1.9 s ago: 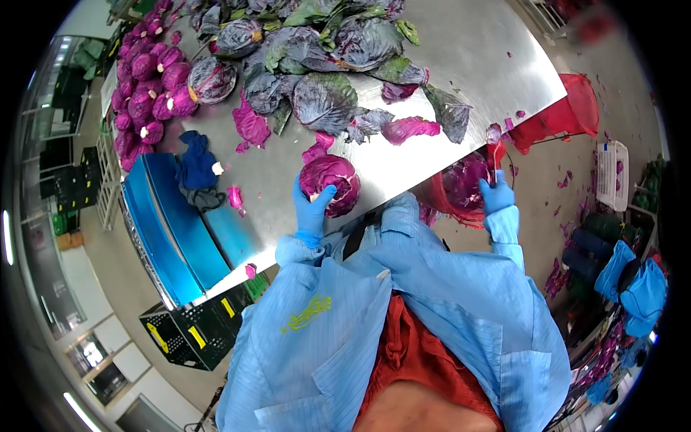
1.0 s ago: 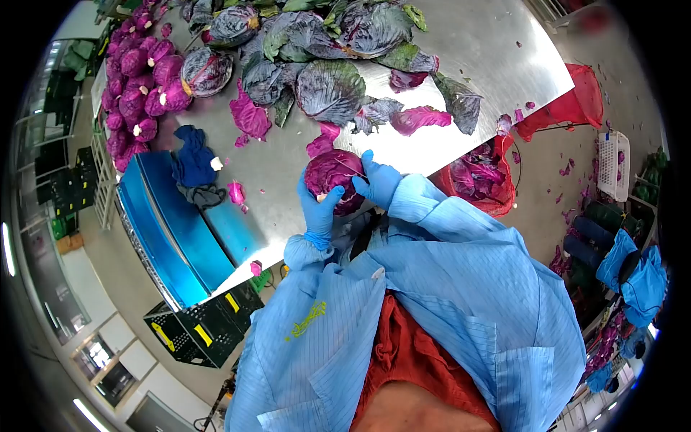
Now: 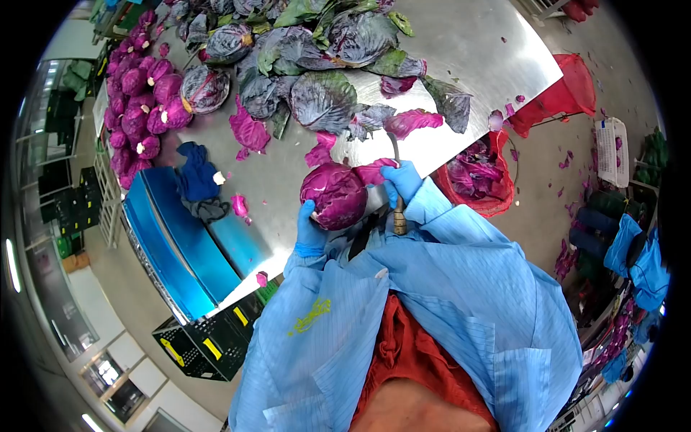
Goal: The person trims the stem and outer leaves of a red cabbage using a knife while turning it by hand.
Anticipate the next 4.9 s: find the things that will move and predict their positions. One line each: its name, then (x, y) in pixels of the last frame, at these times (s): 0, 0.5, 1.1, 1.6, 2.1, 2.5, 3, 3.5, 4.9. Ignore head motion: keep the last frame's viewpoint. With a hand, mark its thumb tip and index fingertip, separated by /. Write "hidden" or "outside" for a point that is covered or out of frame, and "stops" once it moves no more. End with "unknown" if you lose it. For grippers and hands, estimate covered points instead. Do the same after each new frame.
trimmed red cabbage: (334, 195) (329, 185) (340, 183) (341, 183) (342, 183) (341, 182) (341, 177) (340, 178) (336, 174)
curved knife: (398, 173) (500, 161) (362, 175) (358, 178) (357, 178) (368, 184) (464, 172) (356, 172) (352, 178)
left hand: (307, 202)/(319, 185) (296, 191)/(315, 173) (327, 182)/(327, 170) (328, 179)/(326, 168) (330, 179)/(327, 169) (324, 178)/(322, 168) (320, 174)/(327, 167) (328, 172)/(329, 164) (327, 172)/(333, 171)
right hand: (381, 169)/(383, 179) (489, 174)/(501, 164) (356, 195)/(350, 175) (356, 198)/(345, 172) (358, 194)/(356, 175) (366, 196)/(368, 190) (462, 184)/(462, 166) (350, 184)/(343, 159) (348, 187)/(341, 156)

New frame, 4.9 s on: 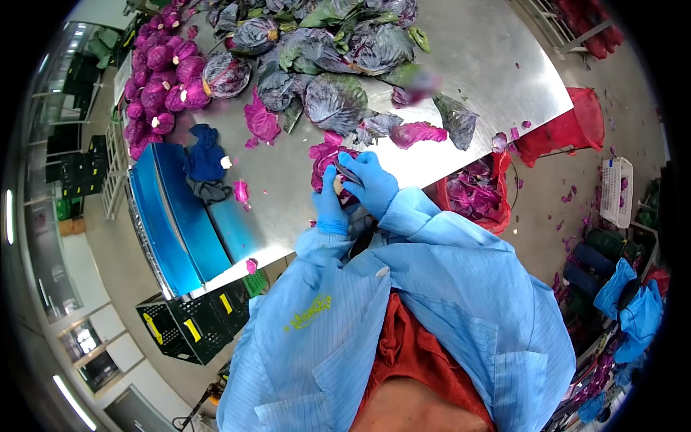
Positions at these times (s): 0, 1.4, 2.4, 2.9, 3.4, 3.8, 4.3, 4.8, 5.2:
trimmed red cabbage: (337, 173) (338, 176) (326, 188) (344, 191) (347, 189) (343, 190) (339, 188) (323, 191) (313, 191)
curved knife: (351, 176) (375, 169) (499, 175) (420, 174) (372, 182) (358, 191) (364, 174) (373, 167) (405, 170)
broad purple cabbage leaf: hidden hidden (384, 181) (404, 177) (473, 192) stops
long purple cabbage leaf: hidden hidden hidden hidden hidden hidden hidden (356, 177) (369, 168)
left hand: (329, 169)/(335, 169) (316, 171)/(334, 170) (311, 188)/(308, 174) (353, 204)/(323, 168) (348, 207)/(328, 163) (346, 208)/(328, 163) (340, 206)/(324, 157) (326, 190)/(289, 186) (293, 193)/(303, 184)
right hand: (346, 185)/(344, 154) (362, 179)/(368, 153) (478, 191)/(500, 172) (415, 180)/(419, 171) (363, 205)/(362, 156) (361, 203)/(353, 160) (361, 183)/(353, 163) (360, 176)/(357, 175) (391, 168)/(388, 175)

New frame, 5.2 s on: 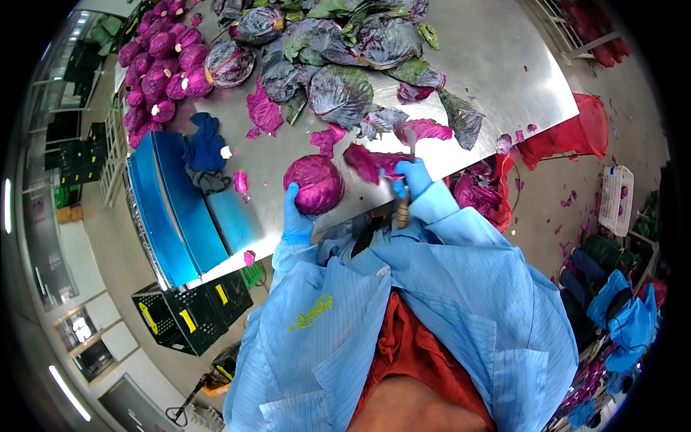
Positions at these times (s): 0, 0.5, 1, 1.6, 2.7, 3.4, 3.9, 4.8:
trimmed red cabbage: (314, 185) (337, 182) (342, 182) (344, 181) (359, 179) (343, 181) stops
curved knife: (409, 167) (495, 182) (355, 177) (355, 178) (372, 194) (451, 186) (359, 162) (367, 175)
left hand: (294, 186)/(304, 177) (339, 191)/(311, 164) (356, 203)/(319, 163) (357, 205)/(325, 160) (381, 203)/(334, 159) (349, 189)/(311, 164) (345, 196)/(316, 159) (331, 174)/(322, 161)
right hand: (395, 165)/(391, 171) (482, 189)/(498, 164) (353, 199)/(338, 167) (358, 197)/(353, 172) (372, 206)/(375, 196) (442, 203)/(448, 189) (357, 187)/(344, 159) (363, 189)/(361, 179)

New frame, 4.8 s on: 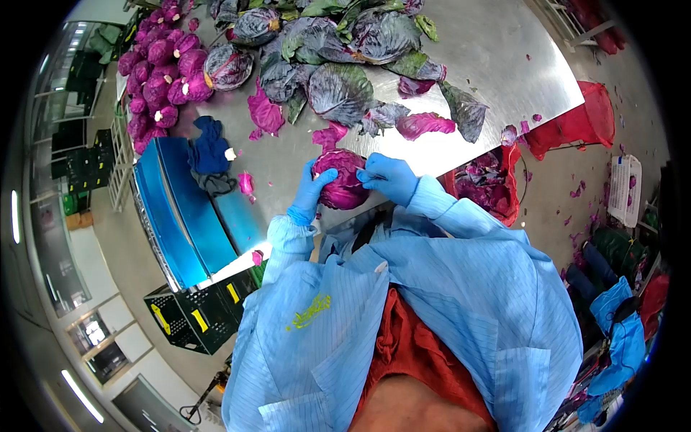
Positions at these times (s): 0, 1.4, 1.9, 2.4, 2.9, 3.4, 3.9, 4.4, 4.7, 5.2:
trimmed red cabbage: (341, 179) (348, 189) (338, 190) (338, 193) (332, 189) (350, 187) (350, 194) (355, 196) (355, 197) (358, 191)
curved knife: (368, 173) (360, 166) (349, 178) (370, 156) (490, 176) (377, 177) (374, 185) (389, 180) (436, 145) (386, 181)
left hand: (333, 172)/(324, 160) (356, 216)/(321, 160) (346, 202)/(312, 189) (332, 201)/(317, 183) (307, 200)/(330, 180) (339, 200)/(329, 167) (351, 208)/(326, 179) (354, 213)/(326, 180) (336, 213)/(336, 181) (357, 208)/(331, 170)
right hand: (365, 187)/(363, 177) (353, 187)/(342, 159) (351, 182)/(342, 158) (359, 162)/(360, 165) (483, 180)/(501, 161) (368, 193)/(364, 154) (374, 196)/(368, 164) (390, 185)/(375, 166) (429, 150)/(422, 143) (378, 195)/(369, 154)

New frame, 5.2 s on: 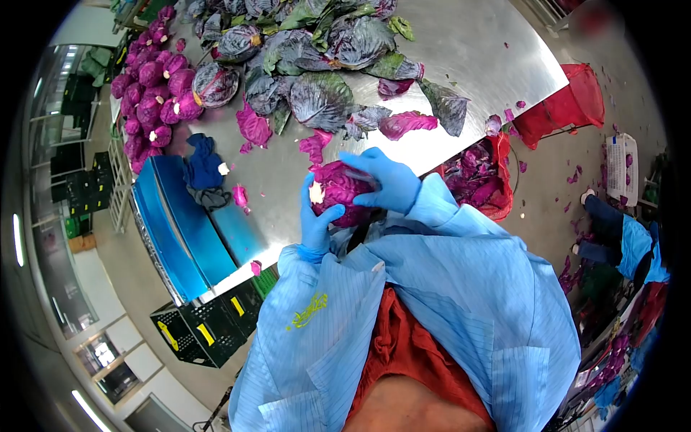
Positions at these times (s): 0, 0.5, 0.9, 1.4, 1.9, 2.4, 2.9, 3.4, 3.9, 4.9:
trimmed red cabbage: (342, 193) (346, 204) (346, 198) (331, 181) (341, 180) (342, 177) stops
curved knife: (367, 180) (364, 197) (416, 150) (499, 162) (371, 173) (394, 177) (366, 182) (361, 183) (362, 185) (360, 171)
left hand: (342, 209)/(316, 175) (346, 218)/(322, 183) (335, 214)/(323, 179) (340, 199)/(301, 164) (345, 201)/(320, 155) (353, 181)/(318, 156) (353, 185)/(317, 160) (355, 185)/(317, 159) (354, 186)/(318, 160) (351, 172)/(315, 155)
right hand: (361, 195)/(349, 155) (363, 199)/(350, 175) (404, 141)/(401, 159) (488, 162)/(500, 161) (370, 182)/(372, 186) (382, 164)/(371, 177) (369, 191)/(371, 186) (368, 190)/(367, 186) (368, 190)/(374, 189) (366, 181)/(374, 179)

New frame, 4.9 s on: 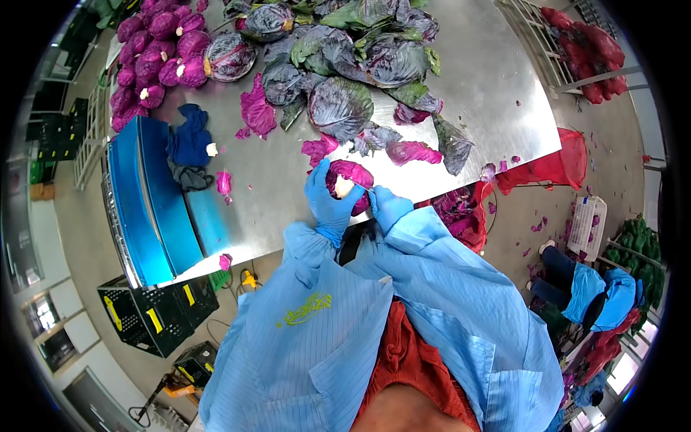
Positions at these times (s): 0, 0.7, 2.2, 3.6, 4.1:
trimmed red cabbage: (349, 187) (350, 189) (337, 202) (335, 205) (330, 209)
curved knife: (365, 189) (399, 144) (355, 184) (344, 193) (380, 151)
left hand: (359, 188)/(326, 162) (360, 193)/(330, 165) (339, 203)/(314, 185) (333, 208)/(312, 181) (325, 214)/(305, 186)
right hand: (369, 200)/(376, 199) (393, 160)/(398, 152) (353, 194)/(364, 188) (348, 199)/(345, 177) (366, 155)/(361, 163)

